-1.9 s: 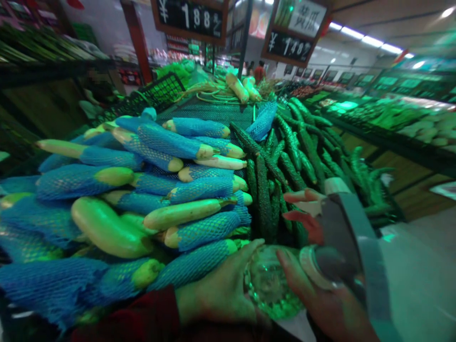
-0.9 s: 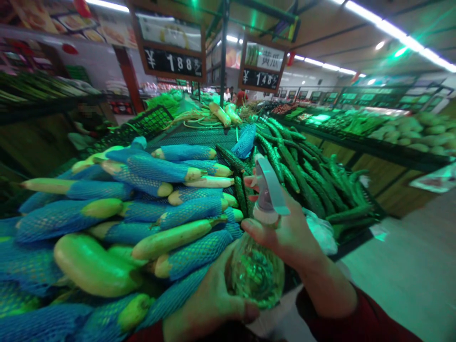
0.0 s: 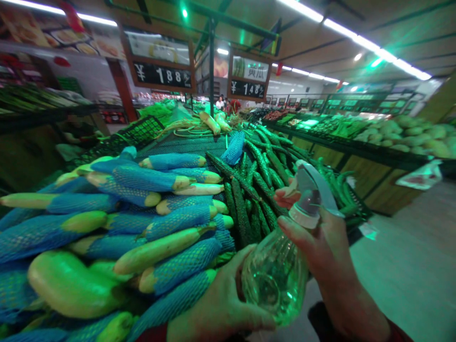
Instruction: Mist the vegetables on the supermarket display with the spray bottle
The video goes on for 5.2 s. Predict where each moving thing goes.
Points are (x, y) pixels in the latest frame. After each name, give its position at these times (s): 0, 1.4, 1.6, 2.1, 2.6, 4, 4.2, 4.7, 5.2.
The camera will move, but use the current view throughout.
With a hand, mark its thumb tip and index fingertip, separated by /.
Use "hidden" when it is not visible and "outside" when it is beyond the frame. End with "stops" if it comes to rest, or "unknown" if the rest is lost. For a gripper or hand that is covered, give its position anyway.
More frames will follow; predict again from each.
clear spray bottle with grey trigger head: (291, 245) (233, 304) (265, 301) (335, 285) (392, 277) outside outside (420, 210) (409, 201)
left hand: (284, 341)/(276, 251) outside/(249, 297) outside/(274, 287) outside/(325, 275) outside/(382, 276) unknown
right hand: (277, 215)/(282, 196) (204, 271)/(217, 210) (241, 263)/(245, 210) (315, 250)/(308, 209) (370, 242)/(359, 207) outside outside/(444, 195) (413, 196)/(402, 180) (401, 190)/(393, 173)

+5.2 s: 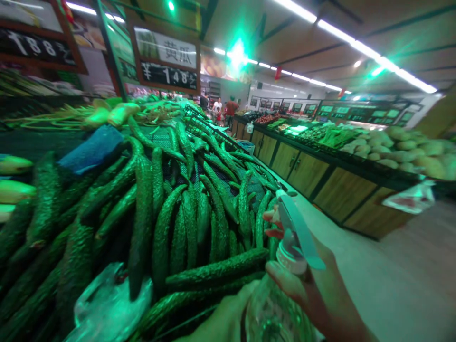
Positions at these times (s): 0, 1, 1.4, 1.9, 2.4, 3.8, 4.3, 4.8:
clear spray bottle with grey trigger head: (285, 280) (293, 270) (286, 278) (292, 276) (318, 271) (369, 298) (451, 305) outside
left hand: outside/(277, 293) outside/(282, 266) outside/(270, 269) outside/(277, 269) outside/(305, 269) unknown
right hand: (267, 258)/(269, 216) (285, 261)/(262, 208) (274, 276)/(250, 222) (283, 267)/(267, 223) (305, 247)/(299, 216) (346, 270)/(346, 233) (408, 282)/(418, 233) outside

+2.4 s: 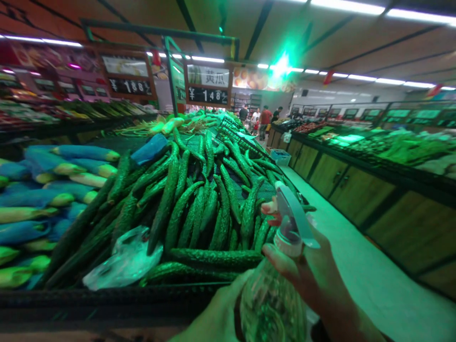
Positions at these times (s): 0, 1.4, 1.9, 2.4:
clear spray bottle with grey trigger head: (280, 272) (326, 315) outside outside
right hand: (266, 243)/(268, 215) (314, 282)/(325, 246) (396, 324)/(417, 266) outside

